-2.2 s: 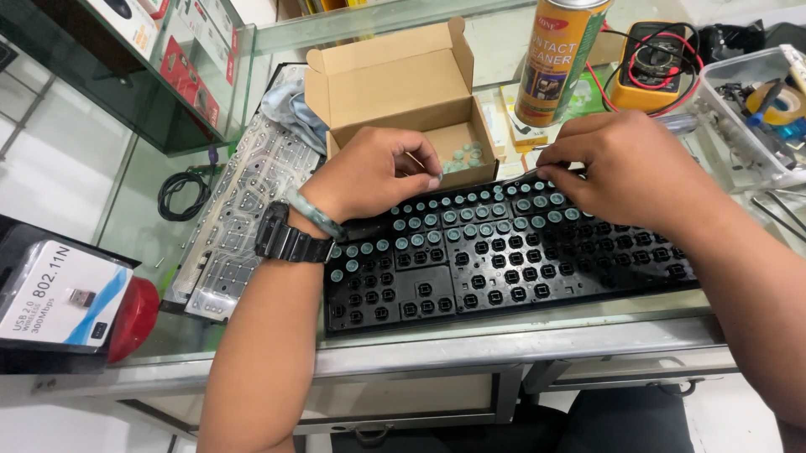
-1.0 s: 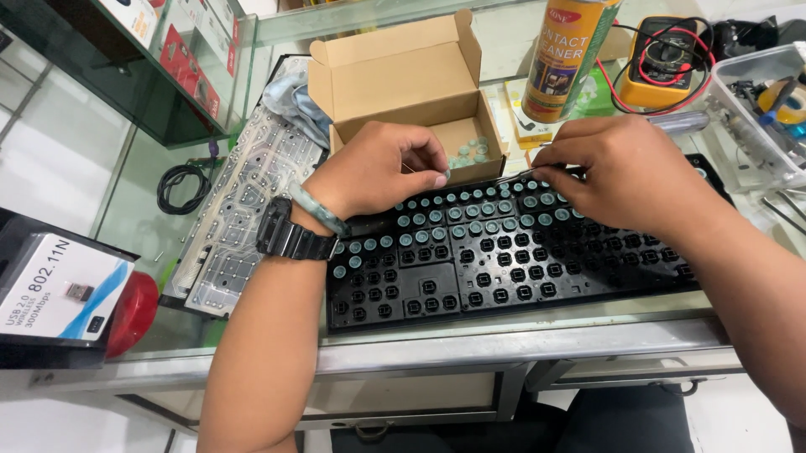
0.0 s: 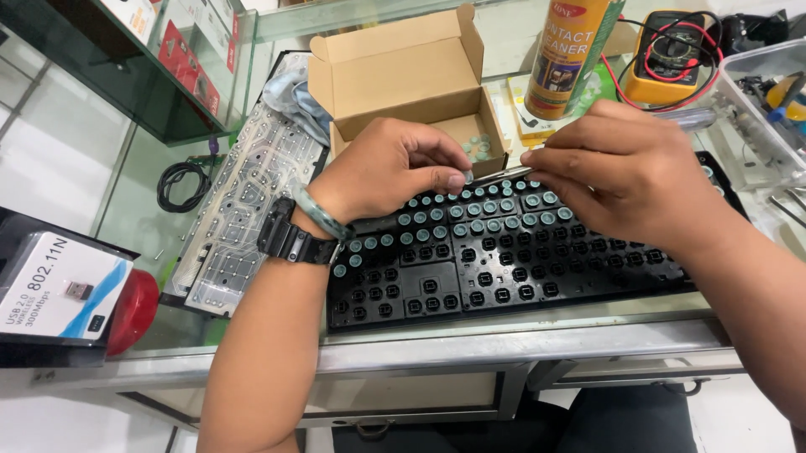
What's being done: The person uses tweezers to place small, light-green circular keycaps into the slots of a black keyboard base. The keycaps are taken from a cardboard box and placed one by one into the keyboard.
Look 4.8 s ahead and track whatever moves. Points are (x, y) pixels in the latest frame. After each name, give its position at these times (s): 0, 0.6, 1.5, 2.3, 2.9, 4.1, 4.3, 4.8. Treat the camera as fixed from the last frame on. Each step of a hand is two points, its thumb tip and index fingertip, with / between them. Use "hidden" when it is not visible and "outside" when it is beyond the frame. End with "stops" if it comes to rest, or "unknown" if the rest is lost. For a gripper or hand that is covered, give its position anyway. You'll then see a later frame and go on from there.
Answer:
metal tweezers: (516, 171) (512, 169) (397, 249) (398, 247) (592, 92) (525, 171) stops
light-green round keycap: (467, 177) (465, 171) (375, 253) stops
left hand: (464, 182)/(469, 173) (435, 144)/(440, 135) (329, 147)/(344, 147) (328, 148)/(345, 145) (394, 161)/(409, 165) (472, 170)/(480, 156) (473, 173)/(478, 163) (474, 177)/(482, 169)
right hand: (531, 172)/(527, 162) (526, 160)/(532, 161) (406, 248)/(404, 246) (411, 245)/(406, 241) (610, 99)/(612, 79) (539, 173)/(539, 160) (542, 170)/(538, 160) (541, 173)/(538, 167)

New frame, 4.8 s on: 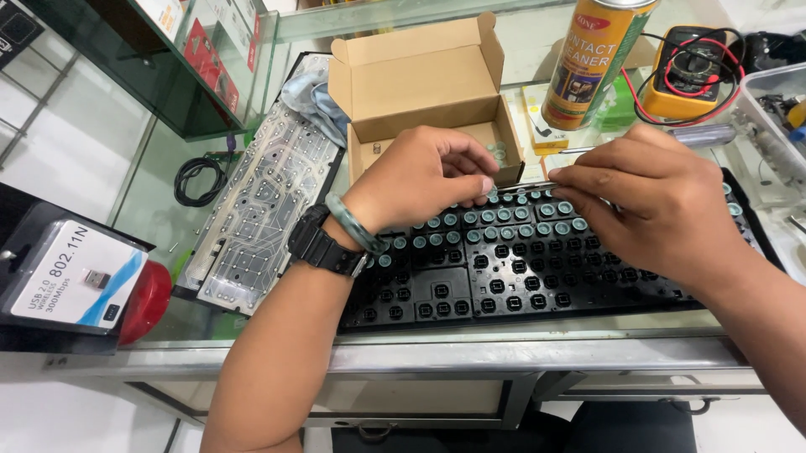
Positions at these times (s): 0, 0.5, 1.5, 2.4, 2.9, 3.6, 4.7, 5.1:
metal tweezers: (539, 185) (543, 189) (537, 191) (538, 192) (492, 225) (422, 254) (503, 178) (541, 172)
light-green round keycap: (491, 190) (495, 195) (480, 174) (492, 190) (453, 222) (406, 256) stops
left hand: (490, 186)/(497, 179) (492, 193)/(498, 184) (476, 169)/(482, 157) (488, 178)/(495, 168) (393, 114)/(404, 109) (350, 152)/(365, 143) (404, 157)/(426, 151) (434, 176)/(443, 159)
right hand: (557, 185)/(555, 179) (556, 186)/(558, 182) (554, 191)/(552, 181) (554, 188)/(552, 187) (507, 227)/(500, 224) (438, 248)/(427, 249) (511, 185)/(514, 169) (557, 179)/(557, 163)

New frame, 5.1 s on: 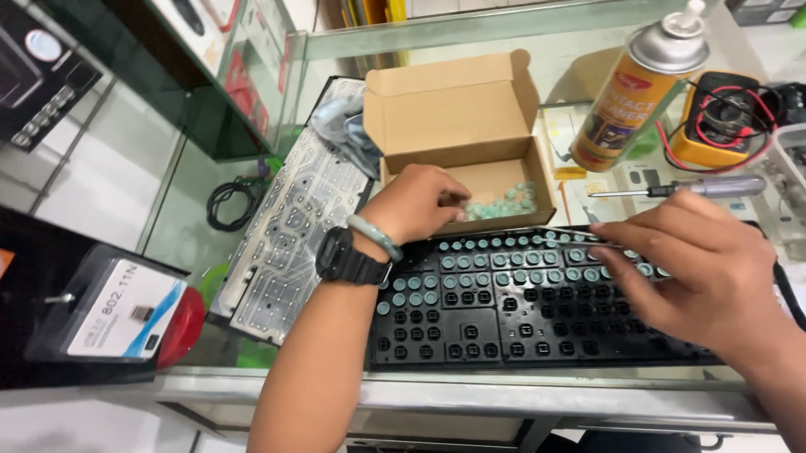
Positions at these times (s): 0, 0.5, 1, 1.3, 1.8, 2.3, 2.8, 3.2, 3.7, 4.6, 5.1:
metal tweezers: (579, 237) (600, 230) (584, 223) (578, 228) (577, 229) (577, 229) (579, 227) (567, 229) (566, 235) (566, 243) (516, 281)
light-green round keycap: hidden hidden (469, 196) (465, 200) (455, 204) (479, 201) (480, 197) (507, 215) (518, 230) (520, 236) (473, 282)
left hand: (462, 214)/(471, 196) (472, 208)/(480, 205) (469, 200)/(468, 201) (459, 204)/(459, 204) (452, 201)/(451, 201) (486, 208)/(489, 201) (474, 197)/(495, 188) (501, 215)/(509, 206) (515, 226)/(525, 223) (516, 229)/(520, 235) (431, 163)/(412, 180)
right hand: (595, 245)/(596, 230) (606, 234)/(607, 222) (591, 230)/(597, 220) (586, 235)/(585, 223) (585, 235)/(585, 225) (583, 237)/(587, 223) (585, 235)/(590, 220) (580, 240)/(583, 225) (579, 242)/(578, 233) (584, 242)/(580, 240) (532, 286)/(526, 279)

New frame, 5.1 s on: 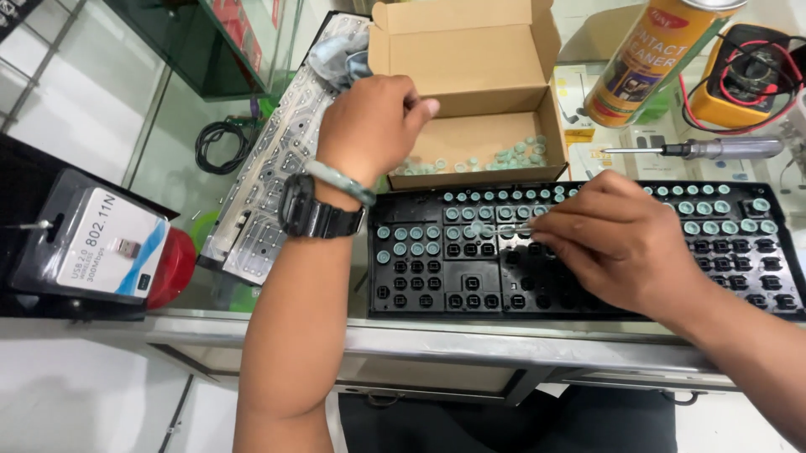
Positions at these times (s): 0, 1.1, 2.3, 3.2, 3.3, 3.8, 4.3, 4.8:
metal tweezers: (521, 229) (490, 248) (596, 184) (606, 173) (606, 173) (604, 171) (593, 172) (590, 176)
light-green round keycap: (476, 229) (454, 248) stops
light-green round keycap: hidden hidden hidden (471, 119) (469, 119) (484, 120) (533, 157) (541, 168)
left hand: (437, 106)/(416, 125) (425, 134)/(385, 127) (447, 146)/(459, 145) (466, 123)/(477, 118) (464, 121)/(475, 116) (484, 126)/(495, 114) (525, 159)/(552, 133) (534, 170)/(556, 145)
right hand: (537, 234)/(532, 228) (500, 253)/(495, 244) (607, 190)/(614, 180) (612, 178)/(617, 168) (612, 178)/(617, 168) (606, 180)/(617, 164) (599, 183)/(608, 166) (603, 183)/(608, 174)

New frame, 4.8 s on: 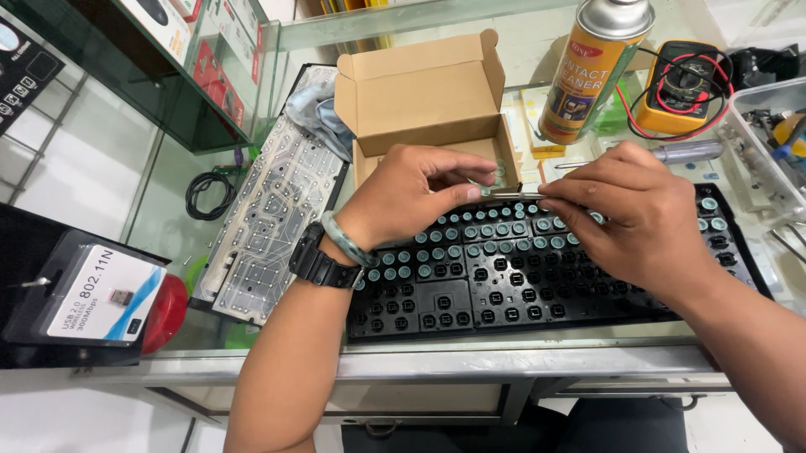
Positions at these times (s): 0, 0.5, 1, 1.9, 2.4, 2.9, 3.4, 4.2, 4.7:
metal tweezers: (529, 195) (511, 220) (473, 266) (468, 269) (468, 271) (467, 271) (538, 201) (554, 171) (552, 173)
light-green round keycap: (485, 191) (470, 216) (443, 265) stops
left hand: (480, 194)/(497, 169) (458, 166)/(466, 149) (412, 170)/(412, 157) (414, 176)/(409, 184) (413, 176)/(409, 185) (414, 176)/(409, 185) (417, 174)/(410, 188) (461, 175)/(474, 173) (450, 178)/(447, 140)
right hand: (541, 200)/(544, 191) (524, 224)/(523, 221) (486, 269)/(480, 261) (483, 271)/(473, 261) (482, 270)/(474, 263) (479, 272)/(472, 263) (541, 204)/(548, 195) (567, 175)/(573, 165) (559, 177)/(566, 168)

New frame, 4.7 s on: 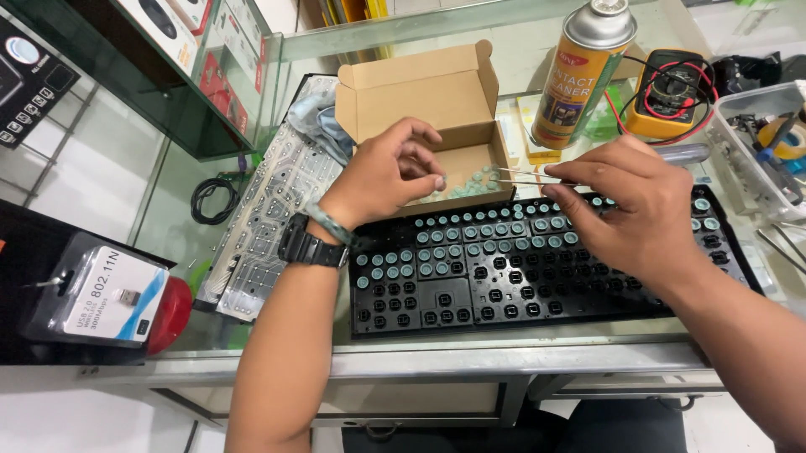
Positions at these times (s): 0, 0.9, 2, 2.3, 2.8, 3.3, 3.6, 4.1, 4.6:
metal tweezers: (539, 177) (516, 201) (483, 259) (482, 260) (482, 261) (505, 227) (509, 226) (514, 217) (516, 213)
light-green round keycap: (442, 184) (473, 198) (450, 262) stops
left hand: (443, 184)/(441, 147) (467, 207)/(479, 152) (408, 172)/(404, 156) (391, 172)/(390, 160) (399, 186)/(398, 174) (396, 191)/(409, 193) (408, 199)/(408, 197) (399, 198)/(408, 195) (400, 167)/(405, 174)
right hand: (546, 181)/(553, 173) (527, 207)/(529, 195) (492, 259)/(488, 253) (492, 258)/(488, 253) (492, 257)/(490, 254) (515, 230)/(513, 221) (517, 225)/(517, 218) (521, 219)/(521, 212) (523, 216)/(524, 209)

